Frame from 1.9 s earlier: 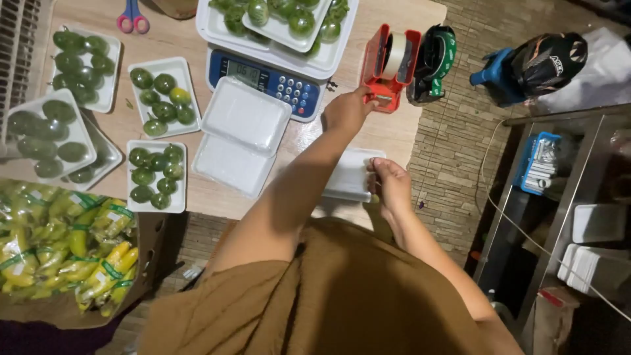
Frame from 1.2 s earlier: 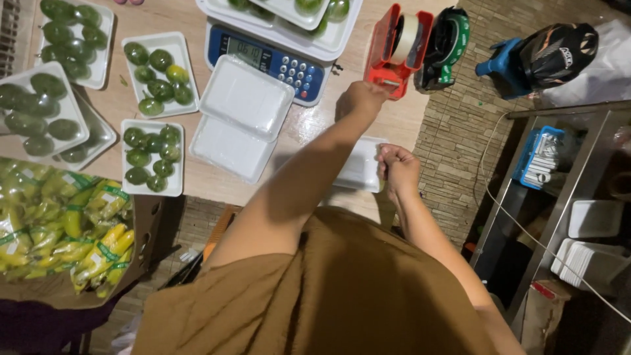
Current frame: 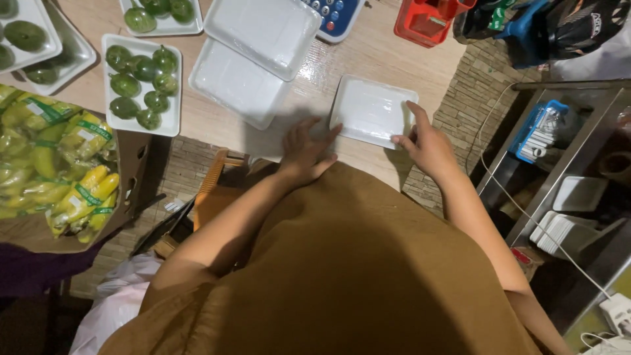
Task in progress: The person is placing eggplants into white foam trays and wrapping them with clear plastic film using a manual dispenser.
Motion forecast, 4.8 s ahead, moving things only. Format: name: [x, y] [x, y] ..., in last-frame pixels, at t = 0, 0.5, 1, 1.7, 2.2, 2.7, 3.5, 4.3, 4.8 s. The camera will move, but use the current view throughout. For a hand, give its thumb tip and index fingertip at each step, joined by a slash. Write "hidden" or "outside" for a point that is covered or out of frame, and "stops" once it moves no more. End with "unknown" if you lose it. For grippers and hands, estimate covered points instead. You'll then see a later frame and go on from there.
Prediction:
wrapped white foam tray of green eggplants: [373, 112] [373, 112] [381, 113] [380, 106] [389, 112] [354, 140] stops
wrapped white foam tray of green eggplants: [262, 28] [262, 28] [262, 28] [262, 28] [262, 28] [262, 28] [271, 24] [389, 83] [405, 92]
left hand: [337, 159]/[341, 128] [314, 133]/[297, 102] [389, 139]/[401, 106] [347, 115]/[335, 89] [355, 115]/[346, 91] [353, 131]/[342, 111] outside [372, 86]/[350, 62] [409, 60]/[403, 30]
right hand: [393, 140]/[408, 106] [388, 142]/[411, 105] [398, 140]/[433, 109] [391, 116]/[403, 94] [409, 140]/[401, 118] [432, 124]/[433, 110] [320, 64]/[330, 41] [423, 79]/[421, 73] [441, 30]/[444, 25]

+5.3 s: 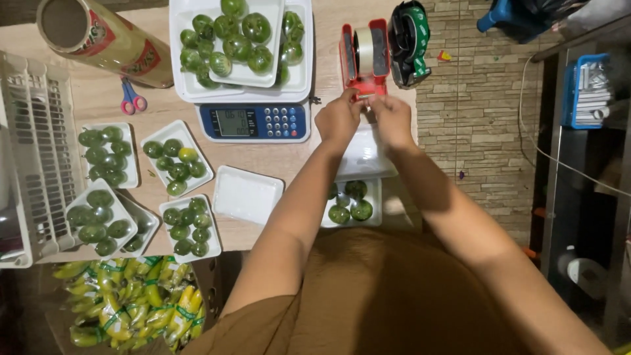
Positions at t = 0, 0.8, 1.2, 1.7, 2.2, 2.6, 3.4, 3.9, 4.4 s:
left hand: [360, 104]/[356, 94] [362, 99]/[363, 104] [365, 105]/[365, 104] [346, 127]/[350, 117] [341, 195]/[333, 172] [340, 193]/[333, 171] [331, 173]/[303, 158] [336, 160]/[324, 154] [360, 116]/[346, 97]
right hand: [370, 96]/[364, 99] [370, 166]/[369, 166] [372, 163]/[369, 162] [404, 153]/[402, 128] [385, 166]/[384, 134] [380, 168]/[383, 131] [374, 168]/[392, 125] [371, 166]/[398, 130] [372, 95]/[375, 87]

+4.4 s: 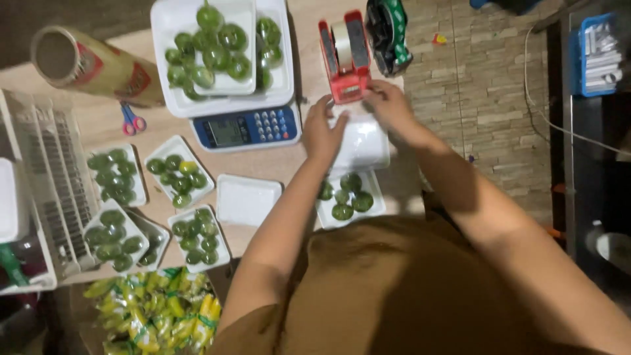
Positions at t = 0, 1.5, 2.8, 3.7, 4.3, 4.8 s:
left hand: [346, 115]/[331, 98] [351, 95]/[349, 95] [321, 131]/[320, 122] [337, 147]/[331, 131] [333, 148]/[326, 132] [331, 150]/[324, 135]
right hand: [357, 93]/[359, 84] [366, 151]/[361, 152] [380, 109]/[379, 98] [388, 118]/[385, 106] stops

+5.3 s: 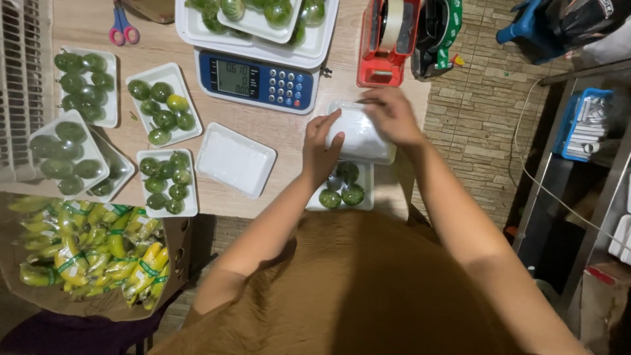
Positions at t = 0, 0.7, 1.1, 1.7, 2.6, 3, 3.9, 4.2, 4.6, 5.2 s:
wrapped white foam tray of green eggplants: [362, 133] [362, 135] [361, 135] [361, 137] [358, 144] [356, 146] [358, 144] [356, 144] [355, 146] [362, 144]
left hand: [340, 132]/[336, 112] [340, 136]/[338, 113] [341, 136]/[341, 117] [348, 103]/[341, 91] [343, 118]/[346, 120] [339, 131]/[338, 122] [340, 133]/[321, 111] [339, 132]/[325, 110] [336, 132]/[336, 107] [354, 141]/[336, 113]
right hand: [364, 107]/[361, 96] [345, 113]/[347, 108] [344, 115]/[348, 115] [360, 100]/[359, 103] [351, 105]/[351, 106] [339, 111]/[339, 110] [341, 117]/[335, 103] [333, 116]/[333, 110] [379, 108]/[369, 103] [372, 135]/[381, 112]

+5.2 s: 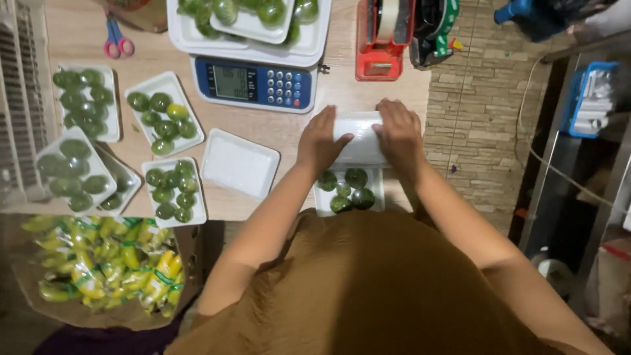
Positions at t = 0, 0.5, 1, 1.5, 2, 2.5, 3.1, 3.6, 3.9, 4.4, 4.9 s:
wrapped white foam tray of green eggplants: [348, 191] [348, 191] [349, 188] [373, 179] stops
wrapped white foam tray of green eggplants: [362, 138] [371, 117] [372, 125] stops
wrapped white foam tray: [241, 164] [241, 164] [241, 164] [241, 164] [241, 164] [238, 151] [249, 148] [261, 158] stops
wrapped white foam tray of round green eggplants: [250, 14] [250, 14] [250, 14] [250, 14] [250, 14] outside outside [262, 1] stops
left hand: [353, 135]/[333, 108] [344, 130]/[332, 112] [317, 173]/[299, 161] [360, 177]/[344, 158] [274, 220]/[268, 192] [228, 175]/[234, 165] [221, 152]/[193, 140] [300, 145]/[302, 132] [378, 86]/[367, 61] [376, 74]/[374, 68] [378, 72]/[372, 60]
right hand: [372, 127]/[378, 104] [427, 112]/[403, 107] [403, 157]/[403, 147] [418, 167]/[432, 154] [282, 50]/[291, 34] [282, 43]/[286, 36] [279, 28]/[288, 20] [399, 65]/[399, 59] [384, 58]/[384, 58] [389, 56]/[387, 58] [375, 143]/[372, 150]

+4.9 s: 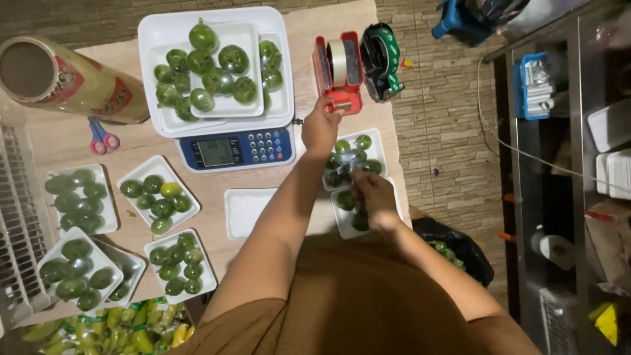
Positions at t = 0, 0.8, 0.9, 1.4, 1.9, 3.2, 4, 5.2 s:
left hand: [341, 113]/[333, 103] [344, 112]/[342, 111] [347, 111]/[343, 109] [287, 145]/[291, 133] [234, 206]/[226, 193] [235, 211]/[199, 200] [275, 190]/[265, 169] [339, 110]/[335, 97]
right hand: [354, 175]/[353, 182] [362, 173]/[359, 167] [364, 171]/[360, 164] [359, 167]/[363, 152] [288, 184]/[286, 172] [288, 189]/[290, 179] [346, 129]/[351, 118] [355, 160]/[350, 169]

